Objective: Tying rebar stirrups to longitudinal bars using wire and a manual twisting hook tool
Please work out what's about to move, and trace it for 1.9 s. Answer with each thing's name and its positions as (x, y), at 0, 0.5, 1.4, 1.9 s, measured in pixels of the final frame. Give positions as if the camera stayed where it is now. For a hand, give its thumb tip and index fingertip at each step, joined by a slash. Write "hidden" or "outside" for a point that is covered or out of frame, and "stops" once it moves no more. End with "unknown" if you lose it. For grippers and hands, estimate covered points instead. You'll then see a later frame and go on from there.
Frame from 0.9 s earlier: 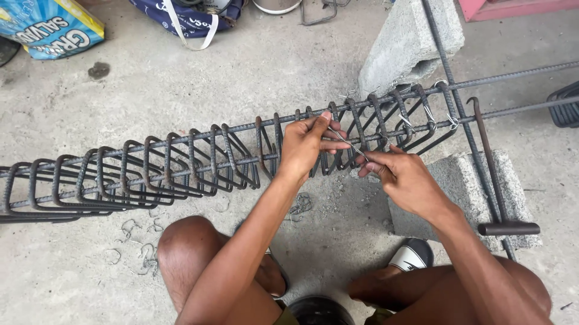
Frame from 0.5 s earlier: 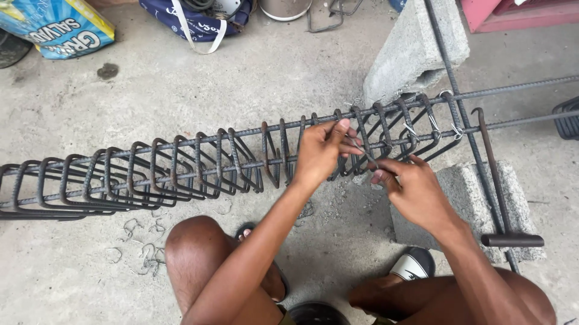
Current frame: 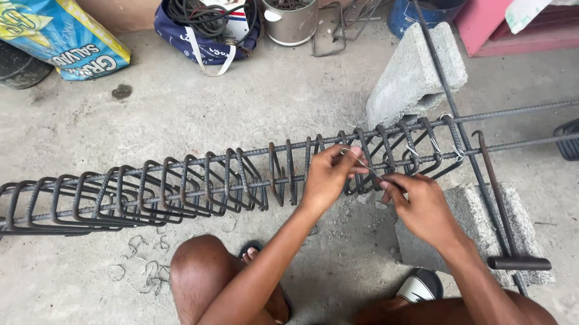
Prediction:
thin metal tie wire: (364, 165) (367, 164) (392, 185) (375, 181)
left hand: (357, 149)/(361, 156) (362, 155)/(361, 157) (354, 178)/(353, 165) (352, 171)/(356, 170)
right hand: (384, 186)/(375, 186) (391, 183)/(385, 183) (418, 211)/(420, 216) (387, 191)/(386, 191)

